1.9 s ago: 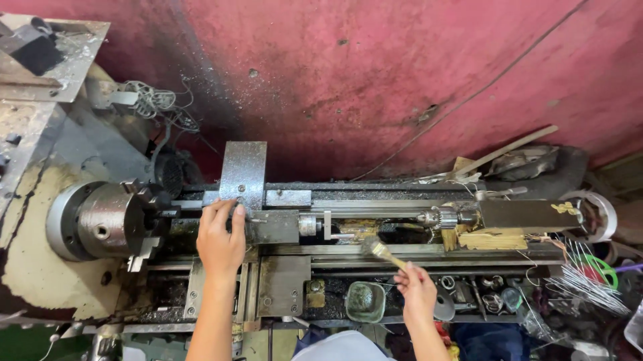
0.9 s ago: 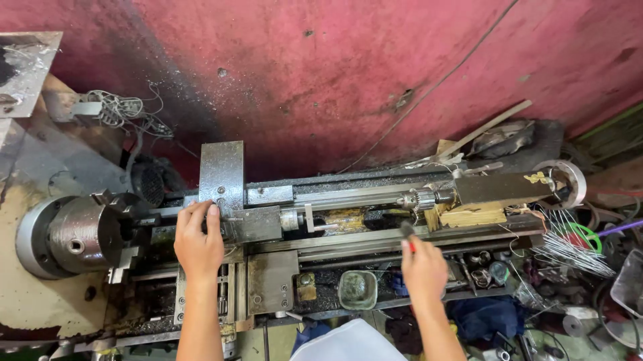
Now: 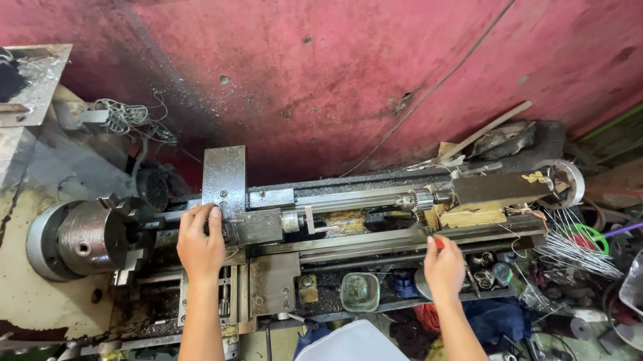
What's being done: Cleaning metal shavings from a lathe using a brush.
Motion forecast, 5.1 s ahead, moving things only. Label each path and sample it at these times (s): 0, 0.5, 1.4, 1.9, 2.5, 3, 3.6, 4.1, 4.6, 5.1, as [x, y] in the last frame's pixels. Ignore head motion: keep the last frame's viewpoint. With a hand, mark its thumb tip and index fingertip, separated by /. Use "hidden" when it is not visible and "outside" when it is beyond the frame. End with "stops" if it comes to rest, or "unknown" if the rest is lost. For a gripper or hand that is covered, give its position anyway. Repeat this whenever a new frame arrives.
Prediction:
small paintbrush with red-tipped wooden handle: [429, 238] [334, 251] [413, 243] [269, 264] [376, 246] [331, 249] [427, 239] [321, 252] [435, 235] [290, 254]
right hand: [431, 239]/[435, 238] [337, 252]/[336, 247] [408, 249]/[415, 245] [270, 279]/[264, 269] [380, 256]/[380, 249] [341, 247]/[342, 247] [426, 248]/[431, 242] [329, 251]/[328, 248] [438, 240]/[442, 237] [287, 258]/[289, 249]

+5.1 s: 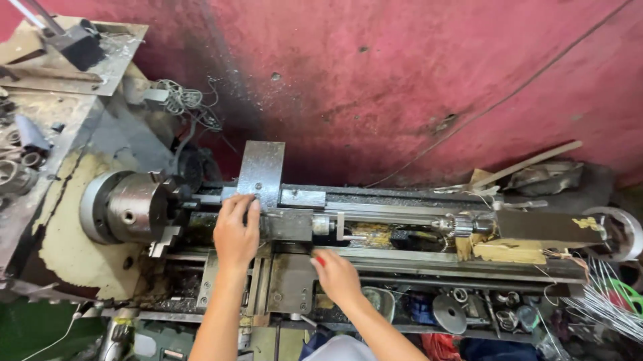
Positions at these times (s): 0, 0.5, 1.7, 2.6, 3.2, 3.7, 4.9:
small paintbrush with red-tipped wooden handle: [315, 257] [362, 260] [474, 272] [306, 317] [310, 307] [315, 306] [289, 263]
right hand: [313, 260]/[314, 251] [368, 266]/[366, 261] [478, 273]/[481, 273] [306, 322]/[309, 315] [305, 311]/[307, 306] [311, 312]/[308, 306] [289, 277]/[289, 271]

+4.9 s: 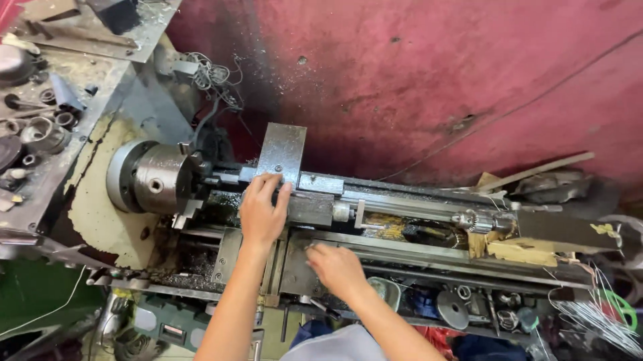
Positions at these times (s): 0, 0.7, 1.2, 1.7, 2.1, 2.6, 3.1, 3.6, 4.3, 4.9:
small paintbrush with red-tipped wooden handle: [308, 247] [292, 279] [302, 277] [297, 293] [304, 301] [333, 275] [340, 308] [362, 271] [361, 287] [356, 294]
right hand: [308, 260]/[308, 254] [299, 291]/[295, 288] [306, 289]/[303, 281] [307, 315]/[297, 307] [307, 314]/[307, 306] [332, 286]/[332, 277] [340, 312]/[338, 303] [374, 279]/[368, 273] [370, 294]/[366, 286] [366, 299]/[360, 293]

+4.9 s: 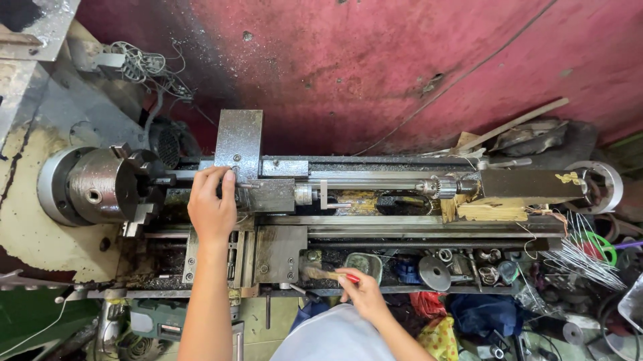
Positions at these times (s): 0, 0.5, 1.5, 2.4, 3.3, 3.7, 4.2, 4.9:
small paintbrush with red-tipped wooden handle: [330, 275] [333, 289] [367, 246] [353, 241] [447, 225] [333, 224] [280, 221] [450, 231]
right hand: [340, 279]/[335, 272] [342, 291]/[337, 286] [375, 250]/[375, 244] [362, 244]/[360, 240] [447, 231]/[452, 228] [333, 233]/[332, 224] [278, 223]/[279, 222] [454, 235]/[456, 235]

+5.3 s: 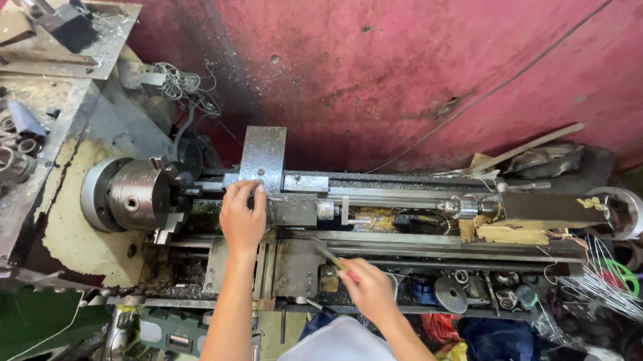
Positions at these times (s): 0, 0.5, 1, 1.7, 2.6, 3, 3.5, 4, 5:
small paintbrush with red-tipped wooden handle: [333, 259] [316, 257] [291, 246] [305, 203] [303, 189] [330, 193] [309, 206] [302, 222] [325, 233]
right hand: [341, 276]/[338, 263] [322, 274]/[323, 266] [295, 258]/[293, 252] [304, 203]/[303, 205] [312, 185]/[311, 186] [338, 190]/[336, 189] [307, 205]/[306, 205] [305, 223]/[304, 221] [326, 233]/[326, 234]

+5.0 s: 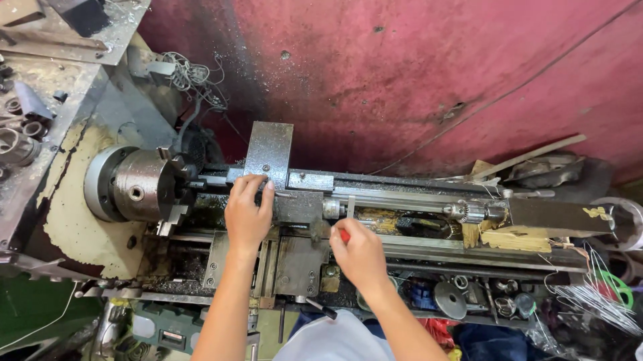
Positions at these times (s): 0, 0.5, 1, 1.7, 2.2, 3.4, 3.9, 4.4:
small paintbrush with red-tipped wooden handle: [332, 232] [325, 216] [320, 250] [387, 261] [359, 243] [353, 247] [455, 258] [428, 248]
right hand: [333, 231]/[333, 232] [322, 222]/[325, 221] [329, 260]/[328, 248] [402, 262]/[400, 261] [366, 242]/[365, 241] [357, 249]/[356, 248] [461, 259]/[461, 260] [423, 252]/[427, 252]

